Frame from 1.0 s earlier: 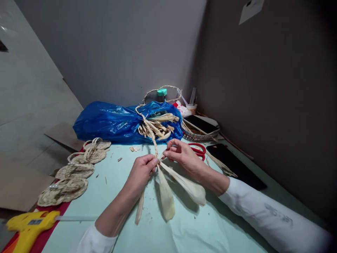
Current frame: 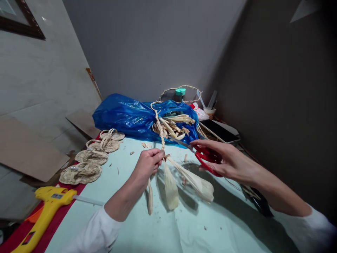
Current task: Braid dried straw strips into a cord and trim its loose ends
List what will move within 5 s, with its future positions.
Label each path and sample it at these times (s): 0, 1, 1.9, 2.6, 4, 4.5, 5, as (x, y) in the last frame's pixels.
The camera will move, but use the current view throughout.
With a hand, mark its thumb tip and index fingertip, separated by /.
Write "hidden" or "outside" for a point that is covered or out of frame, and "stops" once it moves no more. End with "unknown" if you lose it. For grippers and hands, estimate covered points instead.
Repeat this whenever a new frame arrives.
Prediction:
braided straw cord: (161, 134) (163, 136) (166, 136) (165, 137) (171, 141) (186, 141) (180, 139)
red-handled scissors: (199, 153) (190, 170) (183, 170) (208, 156) (223, 162) stops
left hand: (167, 152)/(162, 160) (166, 160)/(164, 160) (169, 165)/(166, 163) (173, 155)/(170, 163) (177, 164)/(177, 167) (187, 168)/(191, 168) (178, 163)/(179, 161)
right hand: (199, 163)/(192, 147) (192, 172)/(187, 166) (186, 172)/(188, 171) (213, 158)/(212, 156) (171, 186)/(167, 181) (184, 150)/(187, 160) (177, 157)/(178, 156)

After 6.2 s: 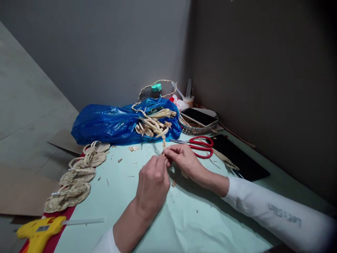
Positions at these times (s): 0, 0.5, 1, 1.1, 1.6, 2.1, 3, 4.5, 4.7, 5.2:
left hand: (163, 161)/(168, 162) (175, 165)/(178, 166) (167, 157)/(167, 161) (165, 158)/(166, 163) (163, 157)/(165, 161) (168, 158)/(167, 161) (166, 154)/(167, 156) (161, 156)/(162, 160) (160, 157)/(162, 159) (174, 169)/(176, 157)
right hand: (163, 151)/(165, 162) (165, 146)/(167, 153) (163, 156)/(161, 154) (164, 159)/(163, 157) (167, 167)/(165, 166) (166, 146)/(169, 145) (159, 156)/(161, 161) (164, 156)/(167, 166) (162, 154)/(162, 163) (165, 150)/(168, 156)

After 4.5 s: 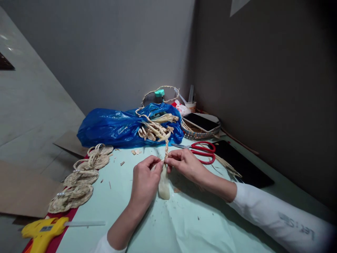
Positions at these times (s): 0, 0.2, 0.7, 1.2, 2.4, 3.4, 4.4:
braided straw cord: (166, 141) (169, 139) (166, 140) (159, 142) (153, 145) (176, 135) (162, 138)
left hand: (162, 160)/(164, 165) (162, 161)/(164, 163) (176, 174)/(177, 161) (168, 159)/(167, 161) (165, 162)/(167, 168) (175, 163)/(176, 168) (163, 156)/(159, 154)
right hand: (166, 161)/(169, 171) (164, 159)/(164, 167) (167, 154)/(170, 160) (163, 161)/(162, 163) (168, 181)/(165, 182) (172, 141)/(177, 151) (161, 159)/(164, 166)

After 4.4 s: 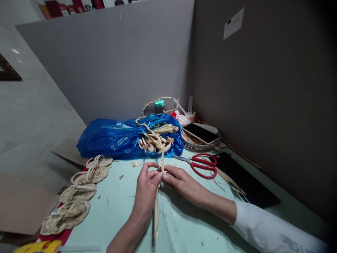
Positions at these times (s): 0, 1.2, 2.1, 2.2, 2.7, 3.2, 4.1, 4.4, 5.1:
braided straw cord: (162, 152) (158, 155) (157, 157) (157, 156) (157, 155) (146, 153) (138, 152) (139, 151) (141, 152)
red-handled scissors: (197, 164) (197, 164) (197, 164) (197, 164) (197, 164) (189, 164) (166, 185) (170, 184) (192, 152)
left hand: (164, 172)/(160, 168) (167, 173)/(167, 176) (167, 177)/(160, 188) (167, 177)/(162, 187) (167, 175)/(169, 172) (158, 168)/(160, 172) (152, 168)/(151, 172) (155, 172)/(153, 174) (155, 169)/(158, 174)
right hand: (162, 175)/(164, 182) (162, 174)/(165, 182) (168, 177)/(172, 189) (168, 176)/(172, 187) (164, 176)/(166, 189) (191, 166)/(192, 165) (168, 196)/(166, 173) (173, 183)/(170, 176) (196, 152)/(194, 150)

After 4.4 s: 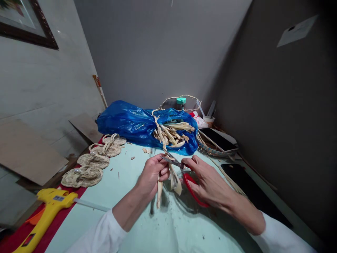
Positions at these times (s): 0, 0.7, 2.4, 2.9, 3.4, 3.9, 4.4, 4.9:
braided straw cord: (161, 138) (162, 139) hidden hidden (158, 134) (164, 131) stops
red-handled scissors: (187, 175) (210, 153) (224, 170) stops
wide dried straw strip: hidden hidden (177, 125) (174, 125) (177, 146) (173, 152) (175, 162) (177, 165)
right hand: (185, 176)/(182, 169) (212, 155)/(209, 152) (168, 136)/(169, 137) (179, 126)/(177, 129) (185, 152)/(187, 152) (177, 164)/(183, 169) (180, 160)/(181, 165) (181, 161)/(179, 158)

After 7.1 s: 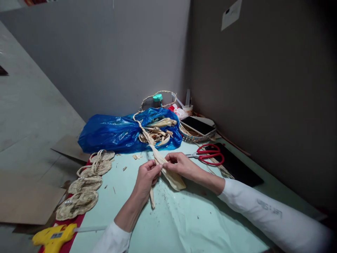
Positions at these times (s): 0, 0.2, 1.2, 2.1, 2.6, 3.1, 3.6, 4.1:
braided straw cord: (147, 136) (147, 135) (151, 142) (151, 146) (150, 148) (146, 146) (149, 147) (149, 148)
wide dried straw strip: (167, 169) (166, 169) (167, 175) (169, 175) (174, 157) (169, 167) (172, 152) (171, 156)
left hand: (164, 164)/(161, 167) (164, 163)/(161, 169) (165, 167)/(162, 167) (165, 166)/(163, 169) (158, 161)/(164, 163) (158, 162)/(162, 158) (162, 163)/(165, 160) (158, 162)/(163, 157)
right hand: (164, 166)/(166, 168) (165, 166)/(165, 167) (163, 168)/(165, 171) (163, 167)/(169, 166) (169, 157)/(171, 163) (167, 168)/(174, 179) (172, 153)/(173, 161) (167, 160)/(177, 167)

